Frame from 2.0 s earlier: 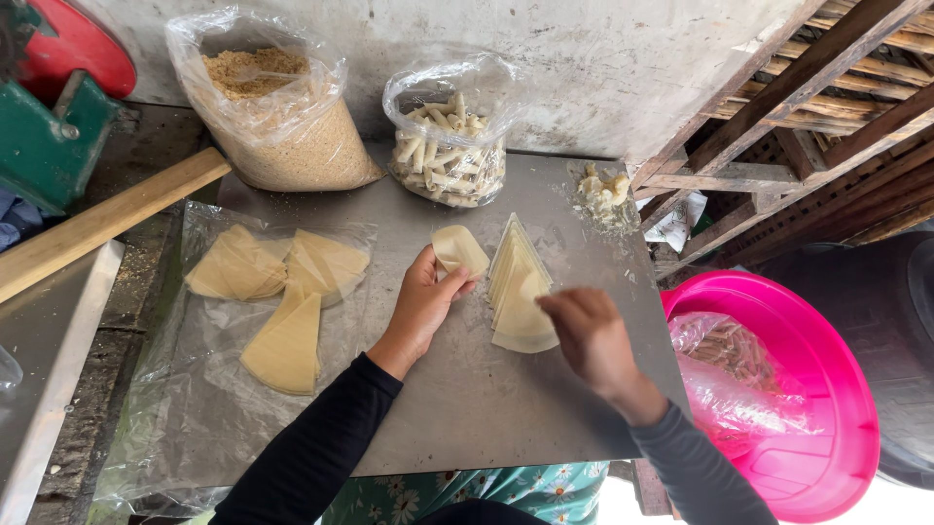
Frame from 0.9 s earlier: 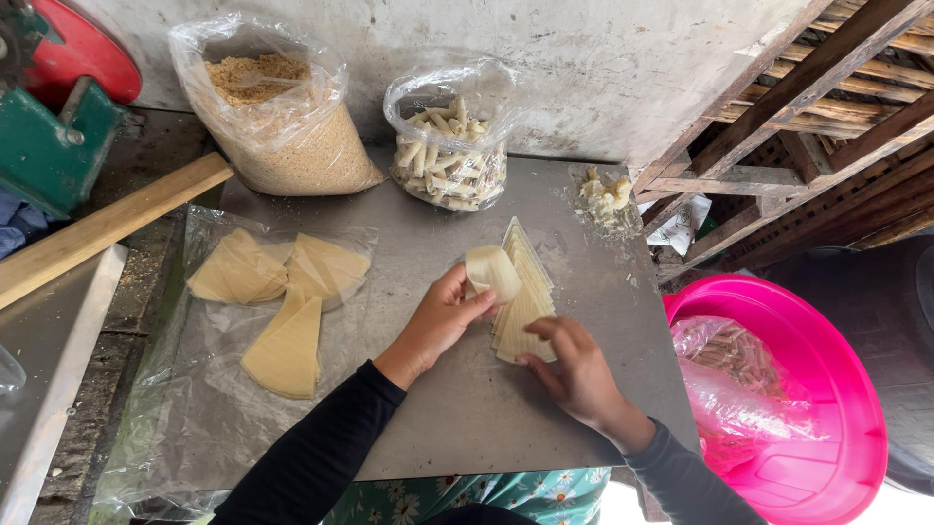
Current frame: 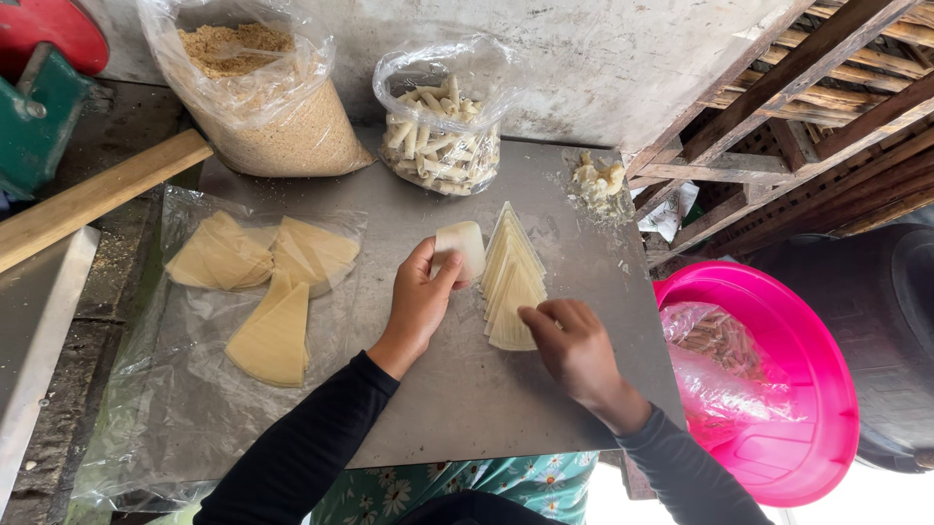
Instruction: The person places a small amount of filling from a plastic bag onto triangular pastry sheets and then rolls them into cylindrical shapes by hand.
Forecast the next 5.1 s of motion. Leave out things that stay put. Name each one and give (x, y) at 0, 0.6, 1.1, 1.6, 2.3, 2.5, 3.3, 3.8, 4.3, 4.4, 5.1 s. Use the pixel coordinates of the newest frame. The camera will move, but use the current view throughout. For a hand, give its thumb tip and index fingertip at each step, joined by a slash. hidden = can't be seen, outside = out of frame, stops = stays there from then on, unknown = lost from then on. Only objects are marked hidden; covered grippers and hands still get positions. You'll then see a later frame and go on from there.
triangular pastry sheet: (461, 248) (470, 259) (526, 313) (522, 324) (521, 332) (520, 334) (530, 333) stops
triangular pastry sheet: (514, 315) (515, 315) (518, 351) hidden hidden hidden hidden hidden hidden hidden hidden
small dab of pale paste: hidden hidden hidden hidden hidden hidden (610, 177) (522, 293) (516, 295) (515, 294) (510, 271)
left hand: (460, 254)/(466, 244) (469, 265)/(474, 253) (513, 322)/(513, 289) (510, 336)/(508, 296) (509, 346)/(507, 309) (509, 349)/(505, 312) (542, 334)/(492, 260) (517, 312)/(485, 258) stops
right hand: (538, 324)/(528, 308) (520, 357)/(508, 338) (545, 304)/(535, 307) (537, 318)/(537, 297) (538, 329)/(538, 315) (536, 327)/(537, 317) (616, 206)/(595, 184) (557, 301)/(523, 291) (572, 289)/(527, 273) (567, 292)/(518, 290) (550, 270)/(509, 267)

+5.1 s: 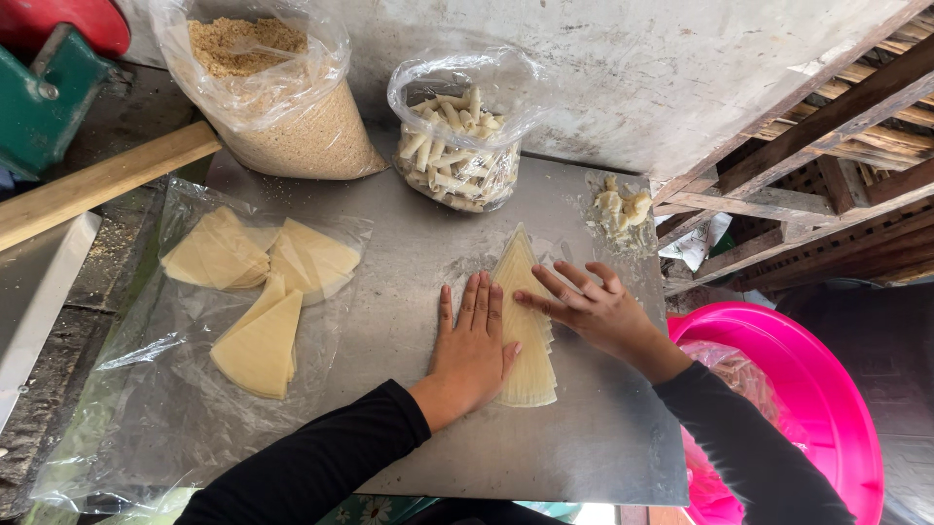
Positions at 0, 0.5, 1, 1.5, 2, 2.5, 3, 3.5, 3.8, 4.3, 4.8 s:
left hand: (515, 344)/(493, 288) (517, 343)/(495, 287) (517, 344)/(496, 288) (517, 344)/(495, 288) (517, 342)/(495, 286) (518, 342)/(495, 287) (532, 363)/(513, 305) (506, 371)/(501, 339) (507, 359)/(501, 331) (501, 350)/(498, 324) (499, 346)/(497, 322)
right hand: (558, 300)/(515, 294) (554, 258)/(511, 247) (561, 246)/(511, 232) (566, 257)/(516, 249) (580, 271)/(526, 256) (573, 245)/(537, 225) (456, 132)/(439, 86) (314, 46)/(294, 21) (324, 47)/(301, 25) (297, 4)/outside outside

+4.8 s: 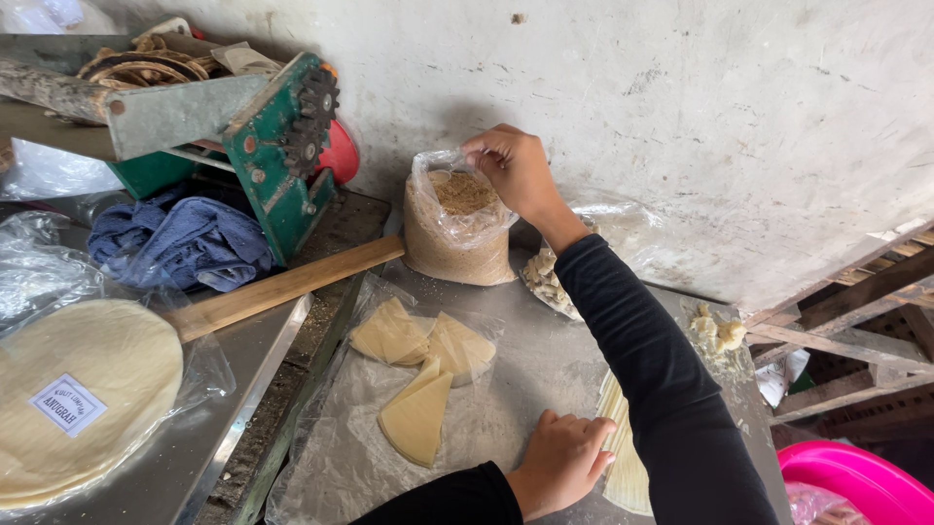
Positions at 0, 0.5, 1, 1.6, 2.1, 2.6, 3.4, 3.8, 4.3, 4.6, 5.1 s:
clear plastic spoon: (458, 174) (475, 177) (491, 171) (652, 333) (648, 469) (663, 489) hidden hidden hidden hidden hidden
left hand: (611, 457)/(609, 433) (616, 463)/(614, 437) (619, 474)/(618, 446) (606, 497)/(604, 445) (598, 496)/(605, 452) (600, 495)/(605, 452) (608, 496)/(612, 455) (603, 494)/(613, 450) (602, 501)/(613, 445) stops
right hand: (472, 157)/(464, 151) (498, 167)/(500, 164) (541, 170)/(543, 166) (712, 335)/(711, 329) (698, 474)/(701, 466) (719, 512)/(717, 506) (582, 231)/(593, 238) (522, 218)/(530, 183) (678, 493)/(680, 457) (661, 509)/(674, 479) (657, 514)/(668, 477)

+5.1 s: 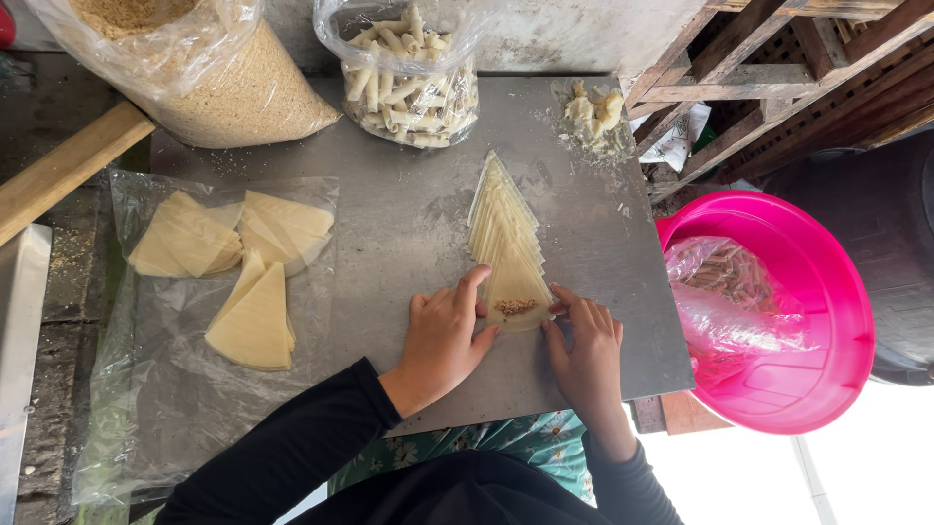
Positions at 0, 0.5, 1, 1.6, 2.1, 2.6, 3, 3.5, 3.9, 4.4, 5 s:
triangular pastry sheet: (517, 298) (516, 298) (523, 299) (524, 298) (517, 292) (513, 283) (512, 285) (518, 280) (513, 262) stops
left hand: (493, 331)/(488, 273) (493, 327)/(492, 275) (501, 315)/(510, 281) (515, 322)/(529, 283) (507, 318)/(527, 281) (513, 323)/(526, 281) (512, 322)/(529, 289) (513, 314)/(519, 272) (504, 283)/(507, 238) (511, 291)/(520, 262) (510, 286)/(511, 252)
right hand: (549, 325)/(555, 288) (554, 322)/(553, 291) (557, 321)/(556, 288) (544, 320)/(562, 281) (546, 314)/(558, 280) (529, 315)/(539, 287) (530, 312)/(540, 286) (527, 305)/(526, 262) (518, 286)/(521, 244) (527, 288)/(529, 248) (534, 282)/(526, 254)

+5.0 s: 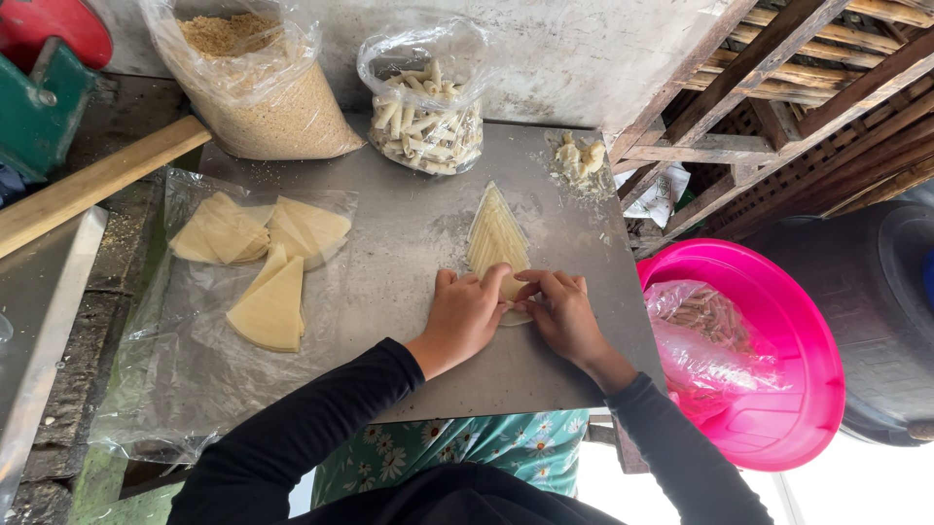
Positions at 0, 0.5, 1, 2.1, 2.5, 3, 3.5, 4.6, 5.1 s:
triangular pastry sheet: (511, 286) (509, 283) (508, 278) (503, 279) (506, 269) (499, 162) hidden hidden hidden
clear plastic spoon: hidden hidden hidden hidden hidden hidden hidden (241, 16) outside
left hand: (505, 304)/(507, 272) (503, 296)/(507, 266) (501, 301)/(508, 263) (493, 277)/(479, 238) (508, 282)/(505, 246) (490, 164)/(479, 147) (495, 49)/outside (495, 334)/(489, 282) (492, 328)/(491, 287)
right hand: (526, 303)/(520, 276) (521, 299)/(515, 269) (519, 292)/(516, 263) (513, 269)/(519, 238) (533, 221)/(545, 203) (555, 215)/(566, 201) (551, 220)/(562, 205) (274, 8)/(267, 4) outside

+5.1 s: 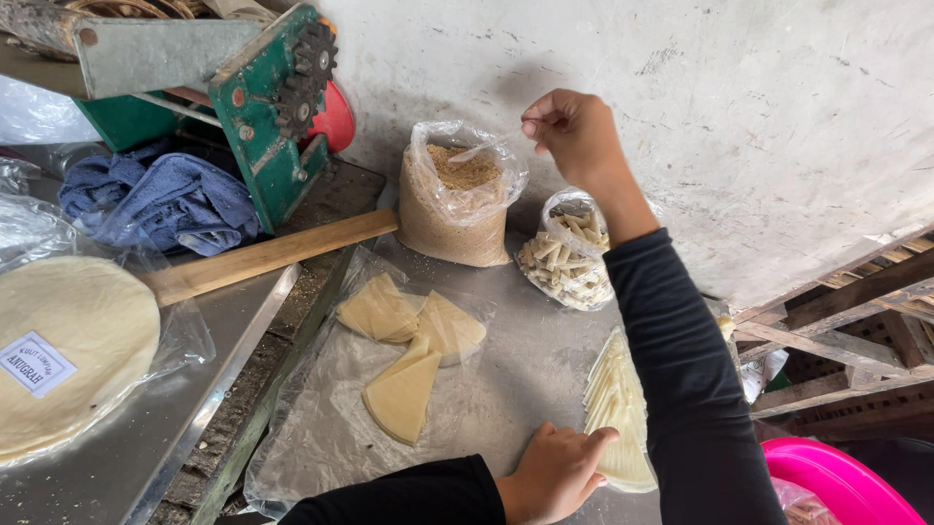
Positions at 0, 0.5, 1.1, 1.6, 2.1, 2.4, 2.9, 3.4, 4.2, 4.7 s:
clear plastic spoon: (487, 144) (482, 174) (473, 169) (474, 177) (488, 151) (498, 164) (484, 178) (490, 161) (616, 275) (648, 446)
right hand: (527, 122)/(527, 122) (509, 140)/(510, 143) (509, 143)/(510, 146) (494, 151)/(495, 152) (526, 131)/(527, 132) (543, 146)/(542, 139) (516, 170)/(517, 172) (533, 163)/(533, 162) (672, 290)/(671, 284) (699, 463)/(699, 454)

